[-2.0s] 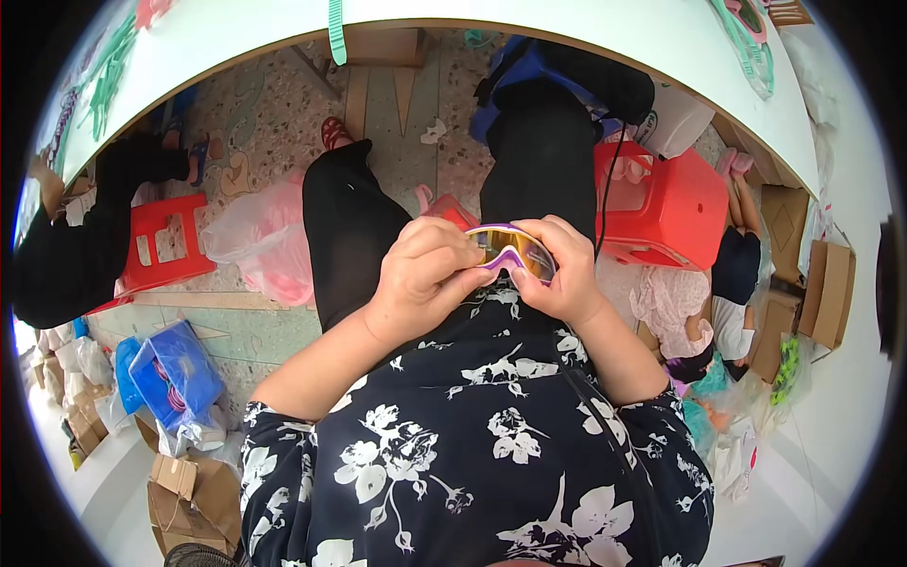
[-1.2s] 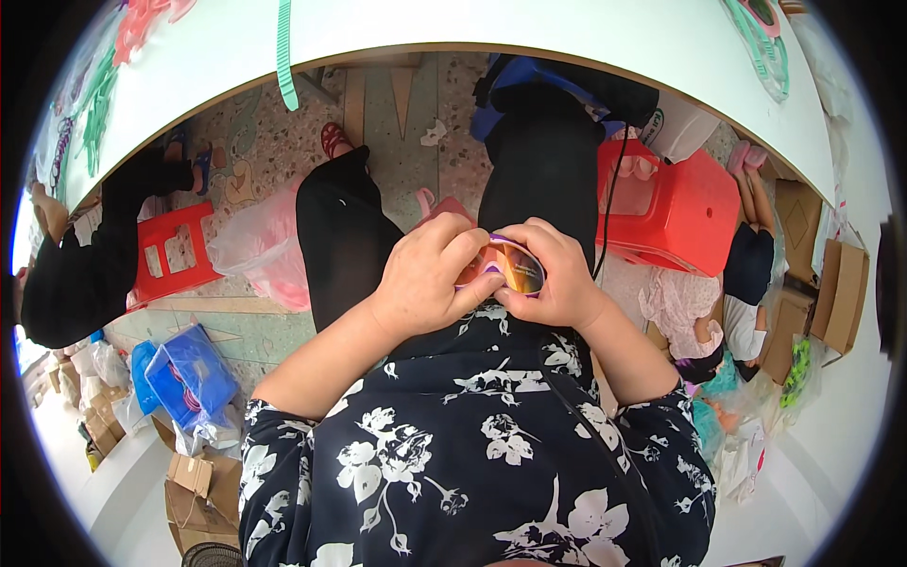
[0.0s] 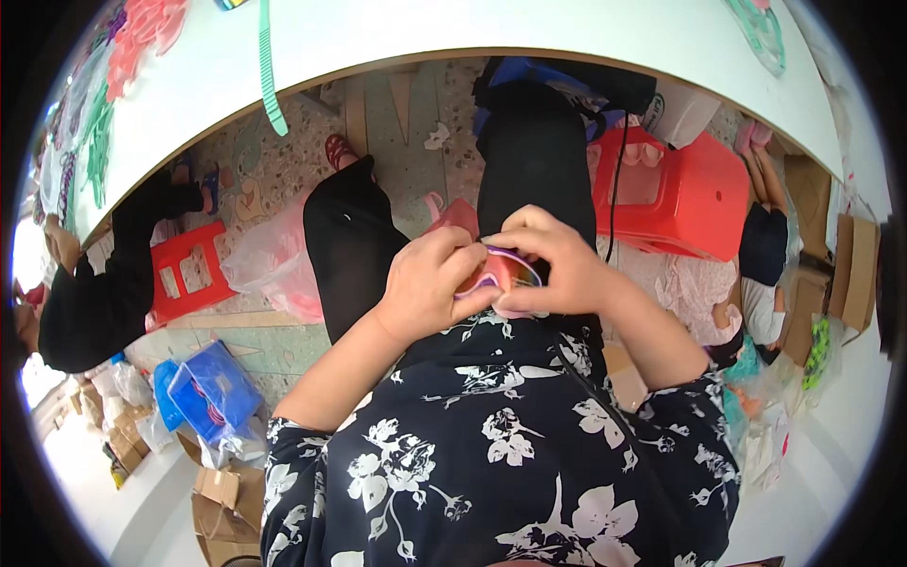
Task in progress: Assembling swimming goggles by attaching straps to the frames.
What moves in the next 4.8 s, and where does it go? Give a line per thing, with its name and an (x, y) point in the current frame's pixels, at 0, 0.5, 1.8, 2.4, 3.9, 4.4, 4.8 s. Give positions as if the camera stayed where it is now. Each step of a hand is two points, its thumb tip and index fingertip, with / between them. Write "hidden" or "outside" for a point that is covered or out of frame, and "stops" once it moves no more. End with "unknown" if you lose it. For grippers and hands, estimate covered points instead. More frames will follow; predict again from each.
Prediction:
purple and pink swimming goggles: (496, 272) (512, 271) (502, 256) (491, 291) (490, 267) (514, 293) (757, 96)
left hand: (498, 289)/(483, 254) (496, 300)/(497, 260) (482, 253)/(480, 236) (475, 324)/(472, 256) (475, 282)/(473, 238) (474, 287)/(514, 237) (457, 240)/(448, 169)
right hand: (504, 299)/(498, 245) (503, 288)/(499, 267) (491, 288)/(503, 246) (511, 325)/(506, 256) (509, 272)/(503, 243) (467, 222)/(449, 195) (808, 97)/(806, 84)

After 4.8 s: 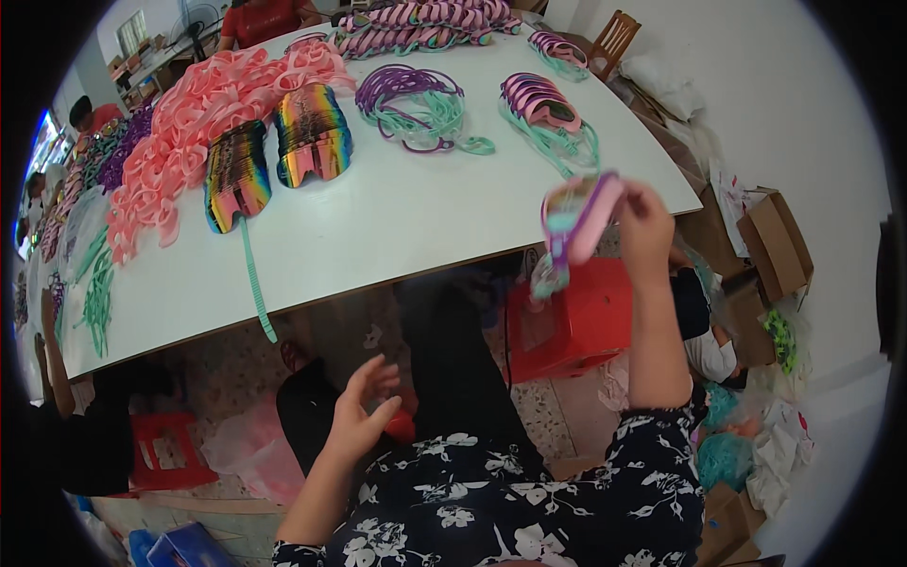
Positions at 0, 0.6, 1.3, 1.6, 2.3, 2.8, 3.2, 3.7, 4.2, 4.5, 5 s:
purple and pink swimming goggles: (578, 220) (567, 125) hidden hidden (566, 124) stops
pink goggle gasket: hidden hidden hidden hidden hidden (141, 235) (168, 220) (162, 240) (177, 355) (269, 442) (296, 419)
rainbow mirrored lens: hidden hidden hidden hidden hidden (238, 205) (236, 204) (225, 200) (286, 306) (359, 396) (403, 424)
left hand: (397, 405)/(382, 358) (379, 387)/(383, 369) outside/(275, 563) outside unknown
right hand: (610, 193)/(607, 183) (589, 131)/(597, 128) (499, 196)/(504, 188) (498, 196)/(500, 191) (446, 187)/(447, 180) (257, 207)/(242, 181) (252, 204)/(238, 181) (247, 191)/(237, 166) (304, 334)/(289, 306) (367, 366)/(334, 370) (413, 428)/(394, 408)

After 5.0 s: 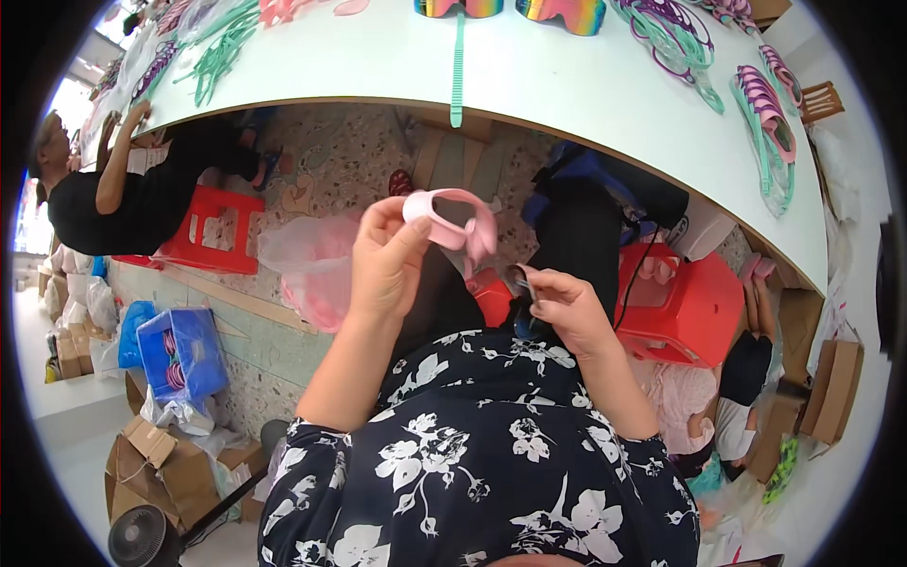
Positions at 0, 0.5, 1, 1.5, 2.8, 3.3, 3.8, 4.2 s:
pink goggle gasket: (453, 227) (491, 242) (506, 248) (507, 257) (504, 282) (505, 285) stops
rainbow mirrored lens: (523, 298) (513, 269) (522, 265) (521, 266) (502, 287) (501, 289) stops
left hand: (423, 222)/(411, 200) (470, 227)/(476, 229) (484, 232)/(487, 237) (483, 248)/(500, 231) (499, 318)/(508, 252) (500, 325)/(503, 264) (499, 326)/(506, 262) (483, 327)/(498, 266)
right hand: (533, 307)/(522, 277) (530, 292)/(544, 258) (535, 288)/(553, 257) (534, 289)/(547, 257) (519, 305)/(528, 272) (524, 307)/(530, 274) (520, 306)/(526, 274) (527, 298)/(520, 263)

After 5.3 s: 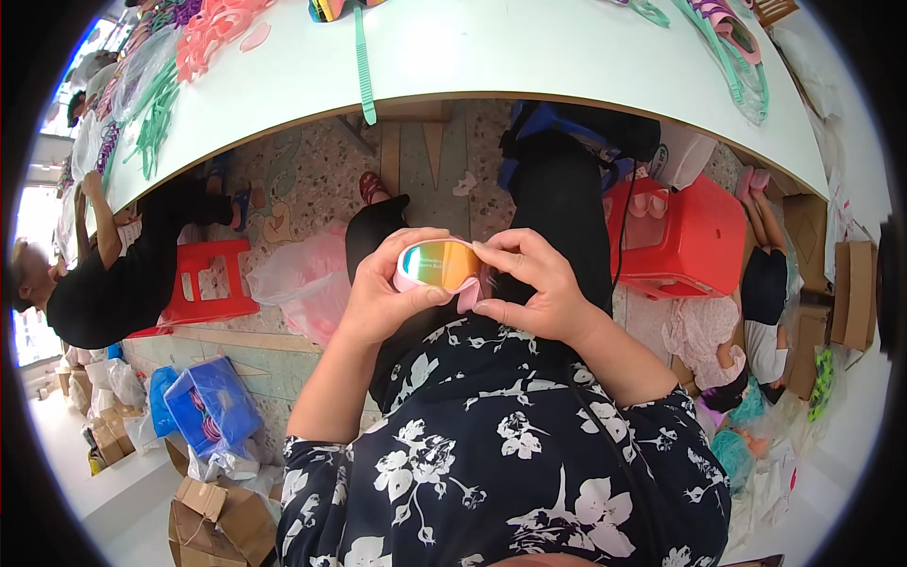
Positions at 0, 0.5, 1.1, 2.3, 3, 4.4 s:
pink goggle gasket: (453, 274) (453, 276) (469, 277) (460, 270) (471, 250) (483, 244)
rainbow mirrored lens: (456, 268) (453, 270) (471, 270) (460, 263) (471, 245) (483, 240)
left hand: (448, 297)/(443, 238) (442, 295)/(440, 238) (468, 290)/(456, 245) (440, 276)/(428, 240) (457, 268)/(431, 230) (483, 263)/(453, 229)
right hand: (482, 309)/(477, 249) (480, 307)/(477, 254) (515, 260)/(479, 239) (549, 258)/(508, 252) (533, 250)/(507, 226) (531, 243)/(514, 246)

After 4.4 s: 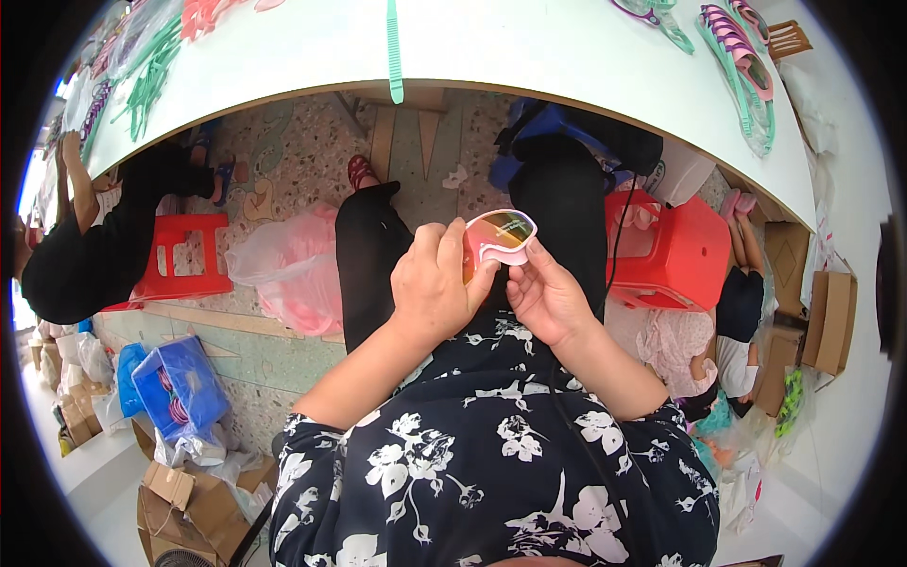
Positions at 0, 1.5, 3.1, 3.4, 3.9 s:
pink goggle gasket: (489, 241) (485, 249) (497, 275) (500, 273) (506, 271)
rainbow mirrored lens: (489, 237) (485, 242) (501, 267) (506, 266) (514, 271)
left hand: (489, 260)/(462, 222) (474, 263)/(460, 226) (491, 288)/(486, 250) (490, 280)/(484, 244) (489, 251)/(486, 239)
right hand: (536, 244)/(518, 245) (531, 296)/(537, 289) (494, 275)/(505, 253) (503, 280)/(512, 254) (504, 287)/(517, 258)

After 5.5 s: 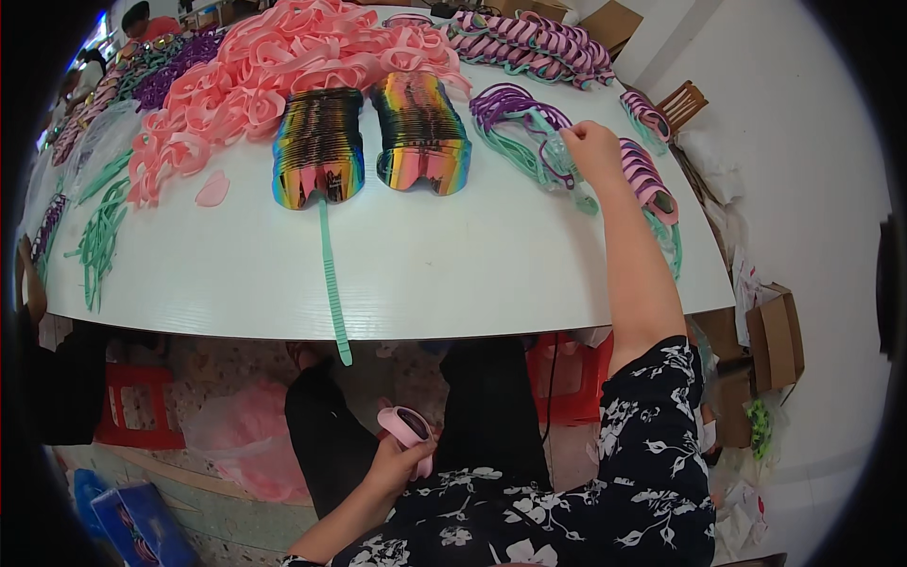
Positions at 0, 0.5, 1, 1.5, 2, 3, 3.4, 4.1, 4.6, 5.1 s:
pink goggle gasket: (408, 437) (409, 435) (410, 430) (411, 445) (414, 456) (457, 461) (442, 438) (503, 450) (501, 444) (508, 452)
rainbow mirrored lens: (415, 427) (415, 425) (415, 420) (417, 435) (419, 446) (467, 450) (449, 427) (506, 448) (500, 442) (509, 450)
purple frame with green strap: hidden (537, 116) (557, 107) (612, 122) (703, 176) (469, 453) (446, 426) (511, 447) (501, 440) (510, 448)
purple frame with green strap: (557, 159) (546, 190) (546, 190) (546, 190) (546, 190) (546, 190) (546, 190) (546, 190) (546, 190) hidden
left hand: (433, 442)/(429, 431) (432, 441)/(429, 429) (431, 437)/(427, 425) (435, 449)/(432, 438) (442, 461)/(438, 442) (485, 470)/(480, 443) (461, 441)/(459, 418) (516, 446)/(492, 406) (508, 434)/(493, 403) (517, 449)/(508, 414)
right hand: (554, 138)/(564, 142) (554, 105)/(553, 112) (580, 93)/(575, 96) (634, 101)/(625, 100) (708, 223)/(700, 209) (496, 450)/(490, 431) (476, 454)/(470, 446) (519, 428)/(516, 413) (517, 440)/(523, 426) (528, 440)/(522, 422)

